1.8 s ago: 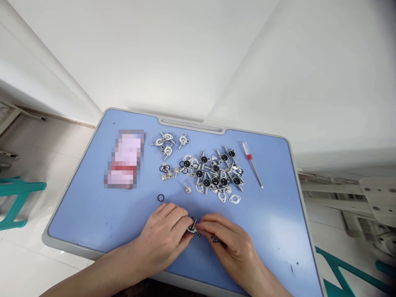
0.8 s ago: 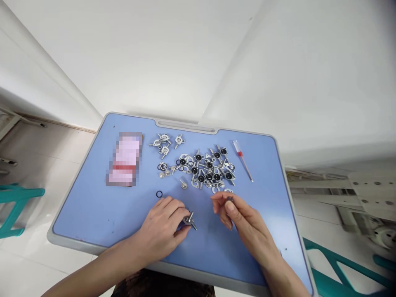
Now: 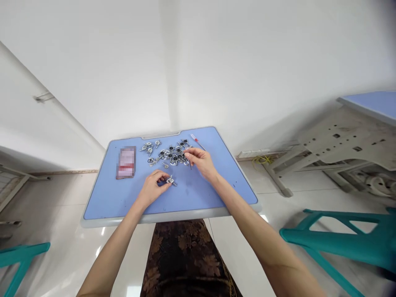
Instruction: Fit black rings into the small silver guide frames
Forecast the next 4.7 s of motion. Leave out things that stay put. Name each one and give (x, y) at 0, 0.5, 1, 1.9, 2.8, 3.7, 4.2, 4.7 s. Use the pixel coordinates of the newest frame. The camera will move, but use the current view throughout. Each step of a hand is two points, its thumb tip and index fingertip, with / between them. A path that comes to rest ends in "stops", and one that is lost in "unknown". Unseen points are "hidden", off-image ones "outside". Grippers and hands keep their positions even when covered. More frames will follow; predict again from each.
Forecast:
small screwdriver with clear and red handle: (190, 158) (185, 167) (177, 168) (173, 168) stops
right hand: (185, 154)/(184, 153) (181, 161)/(181, 158) (177, 164)/(177, 162) (168, 170)/(163, 165) stops

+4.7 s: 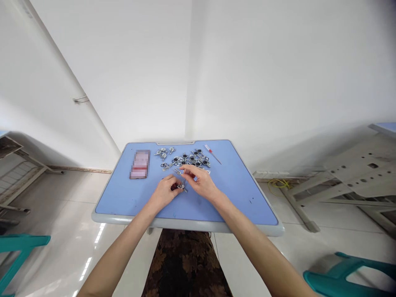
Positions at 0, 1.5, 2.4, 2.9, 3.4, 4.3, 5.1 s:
right hand: (184, 174)/(179, 169) (184, 169)/(180, 161) (182, 175)/(178, 170) stops

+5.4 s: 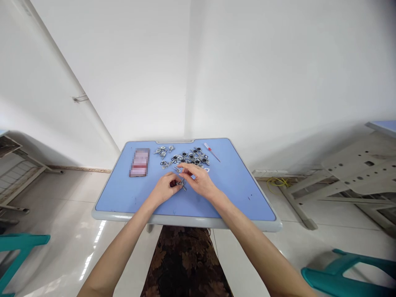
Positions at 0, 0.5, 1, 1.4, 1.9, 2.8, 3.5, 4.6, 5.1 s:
right hand: (182, 173)/(177, 167) (183, 172)/(178, 165) (185, 170)/(179, 163) (184, 172)/(176, 164) (185, 169)/(182, 163) (183, 165)/(181, 157) (182, 168)/(180, 162) (183, 174)/(176, 168) (181, 174)/(178, 169)

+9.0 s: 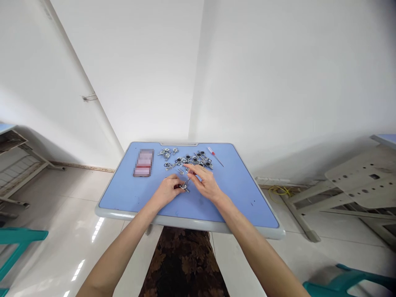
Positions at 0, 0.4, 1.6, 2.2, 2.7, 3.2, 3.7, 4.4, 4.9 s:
small screwdriver with clear and red handle: (191, 175) (189, 175) (191, 175) (191, 175) (191, 175) (190, 174) (194, 172) (199, 169) (199, 169)
right hand: (189, 173)/(183, 166) (187, 173)/(183, 172) (190, 173)/(188, 172) (189, 174)/(185, 168) (188, 173)/(188, 171) (189, 172)/(186, 170) (194, 166)/(196, 167) (202, 161)/(203, 163) (201, 161)/(202, 163)

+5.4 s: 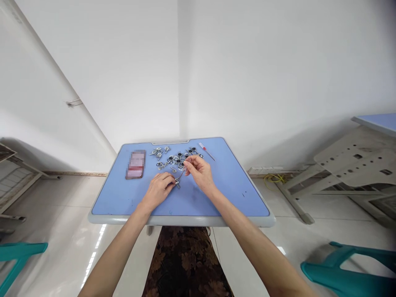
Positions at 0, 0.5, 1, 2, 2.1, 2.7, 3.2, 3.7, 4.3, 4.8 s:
small screwdriver with clear and red handle: (185, 169) (187, 169) hidden hidden hidden (185, 168) (183, 171) (179, 171) (175, 172) (175, 170)
left hand: (174, 183)/(176, 184) (175, 185)/(177, 175) (175, 184)/(176, 174) (175, 184)/(177, 178) (176, 185)/(176, 179) (178, 185)/(177, 181) stops
right hand: (185, 162)/(186, 163) (188, 169)/(183, 171) (181, 179)/(178, 181) (181, 180)/(179, 183) (183, 179)/(179, 180) (185, 166)/(182, 166) (182, 169)/(182, 168) (179, 169)/(177, 167) (176, 171)/(173, 167) (176, 170)/(170, 165)

